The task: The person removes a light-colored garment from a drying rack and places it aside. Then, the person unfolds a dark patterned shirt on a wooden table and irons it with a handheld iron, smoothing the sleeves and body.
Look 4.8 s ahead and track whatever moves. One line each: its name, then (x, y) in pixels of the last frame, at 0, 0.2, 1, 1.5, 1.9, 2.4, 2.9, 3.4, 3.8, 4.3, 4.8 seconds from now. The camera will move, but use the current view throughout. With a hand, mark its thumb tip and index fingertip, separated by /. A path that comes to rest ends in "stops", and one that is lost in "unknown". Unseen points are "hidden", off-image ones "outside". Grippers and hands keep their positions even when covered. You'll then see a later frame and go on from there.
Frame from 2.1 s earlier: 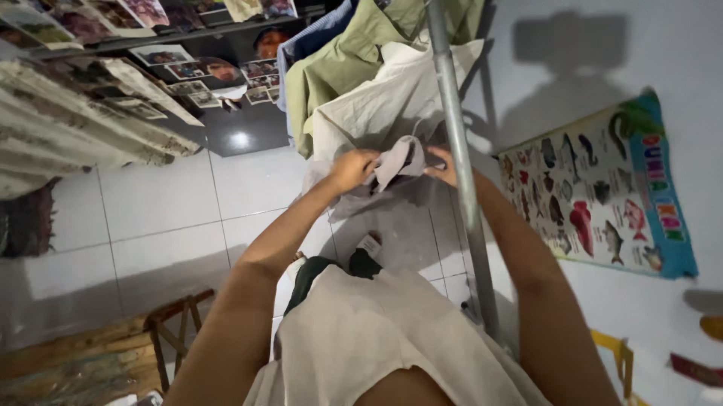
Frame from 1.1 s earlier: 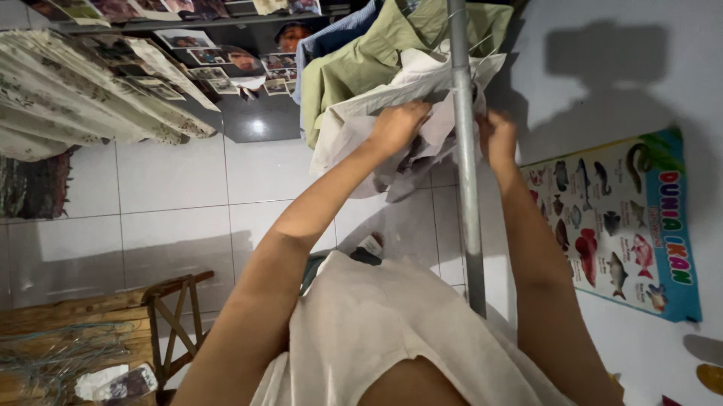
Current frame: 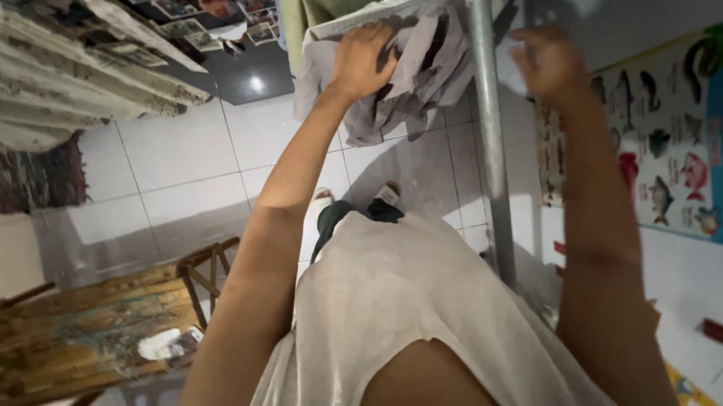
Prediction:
light grey-lilac shirt on a hanger: (401, 77) (398, 73) (409, 60) (419, 61) (402, 65) (394, 74) (387, 76) (387, 82) (388, 78) (388, 82) (401, 73)
left hand: (391, 55)/(389, 31) (391, 58)/(389, 32) (399, 64)/(389, 48) (391, 75)/(379, 70) (419, 87)/(424, 83) (419, 137)/(426, 111) (411, 128)/(416, 130) (414, 111)/(423, 108) (417, 112)/(424, 106) (416, 123)/(422, 119) (418, 91)/(382, 87)
right hand: (517, 52)/(517, 38) (584, 71)/(583, 64) (428, 67)/(452, 57) (433, 101)/(462, 97) (446, 118)/(453, 110) (447, 115)/(438, 122) (422, 112)/(429, 103) (415, 143)/(419, 139) (414, 141)/(418, 136) (420, 150)/(421, 150) (421, 141)/(424, 142)

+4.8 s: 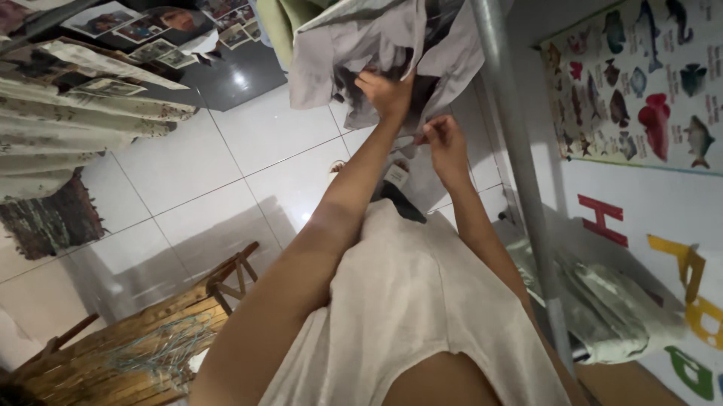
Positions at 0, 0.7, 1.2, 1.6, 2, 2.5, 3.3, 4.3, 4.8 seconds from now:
light grey-lilac shirt on a hanger: (390, 54) (387, 70) (378, 77) (371, 77) (373, 75) (381, 71) (378, 69) stops
left hand: (412, 68)/(372, 71) (381, 100)/(370, 94) (366, 109)/(369, 115) (365, 104)/(369, 109) (380, 106)/(382, 107) (380, 109)/(379, 100) (391, 125)/(381, 113) (381, 108)/(377, 101) (390, 104)/(385, 100)
right hand: (425, 126)/(428, 126) (422, 109)/(425, 111) (403, 115)/(402, 112) (380, 139)/(390, 122) (382, 127)/(396, 121) (394, 117)/(397, 115) (396, 98)/(397, 103) (401, 105)/(397, 95) (400, 108)/(403, 99)

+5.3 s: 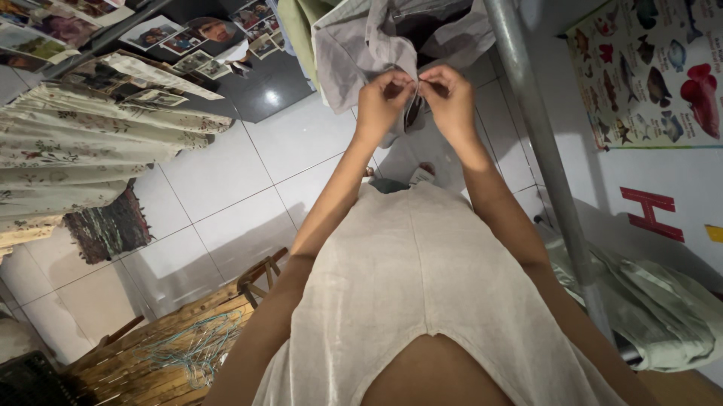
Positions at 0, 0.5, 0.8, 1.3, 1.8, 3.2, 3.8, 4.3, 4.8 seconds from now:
left hand: (411, 86)/(409, 80) (416, 80)/(409, 76) (413, 74)/(410, 78) (397, 71)/(400, 69) (393, 67)/(393, 69) (383, 78)/(377, 69) (394, 79)/(389, 77) (409, 102)/(409, 101) (408, 78)/(411, 82)
right hand: (421, 85)/(422, 79) (421, 73)/(425, 75) (419, 70)/(421, 68) (416, 91)/(420, 78) (418, 91)/(419, 89) (415, 84)/(422, 85) (408, 88)/(410, 81) (417, 90)/(419, 81) (418, 84)/(416, 75)

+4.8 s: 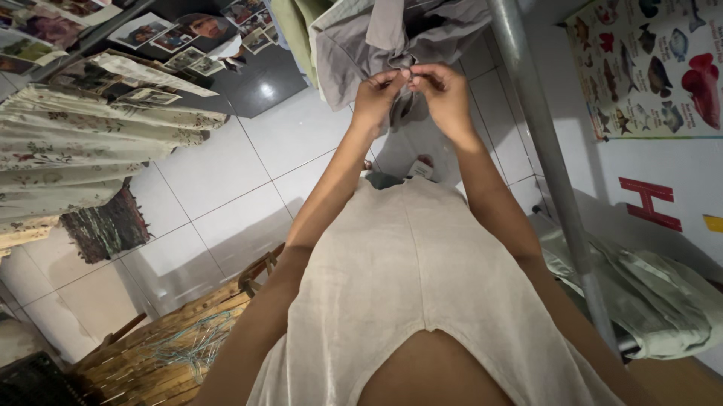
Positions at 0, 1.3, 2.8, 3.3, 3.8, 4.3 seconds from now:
left hand: (405, 74)/(408, 77) (410, 76)/(406, 71) (385, 67)/(388, 66) (388, 64)/(390, 56) (406, 90)/(401, 81) (400, 87)/(392, 67)
right hand: (415, 80)/(413, 71) (420, 67)/(418, 69) (411, 94)/(411, 89) (407, 92)/(411, 93) (411, 72)/(411, 73) (404, 67)/(404, 70)

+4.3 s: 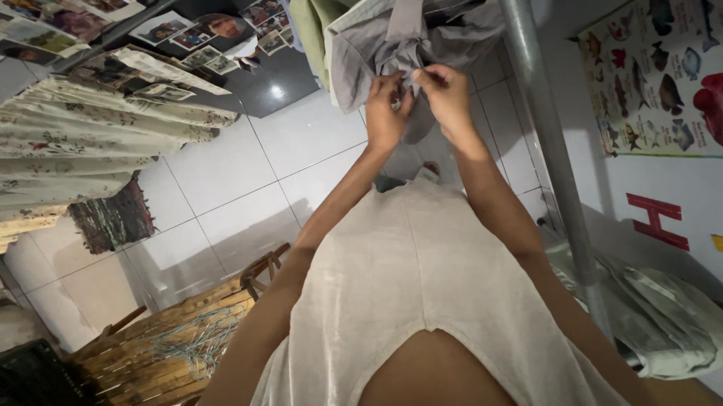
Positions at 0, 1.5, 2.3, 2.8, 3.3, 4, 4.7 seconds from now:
left hand: (410, 92)/(404, 73) (417, 86)/(412, 82) (408, 92)/(399, 79) (407, 91)/(399, 73) (401, 85)/(397, 77) (405, 77)/(399, 66) (412, 89)/(411, 83)
right hand: (415, 73)/(415, 76) (423, 90)/(429, 77) (414, 93)/(414, 83) (411, 89)/(405, 62) (411, 88)/(411, 70) (400, 102)/(405, 90) (413, 107)/(412, 97)

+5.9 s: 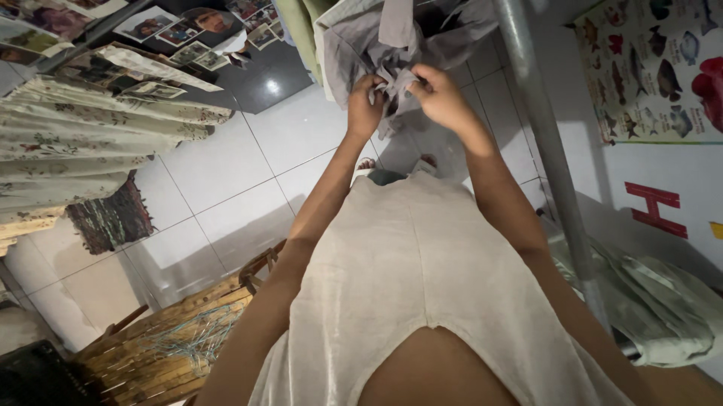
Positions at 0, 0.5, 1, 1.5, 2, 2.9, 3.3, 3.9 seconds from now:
left hand: (377, 92)/(381, 81) (377, 83)/(376, 90) (382, 84)/(380, 82) (386, 94)/(387, 105) (410, 90)/(408, 84) (408, 87)/(397, 78) (404, 86)/(396, 77) (402, 87)/(397, 76)
right hand: (408, 86)/(409, 78) (411, 81)/(413, 79) (417, 74)/(416, 67) (427, 66)/(431, 75) (420, 70)/(419, 76) (410, 69)/(409, 71) stops

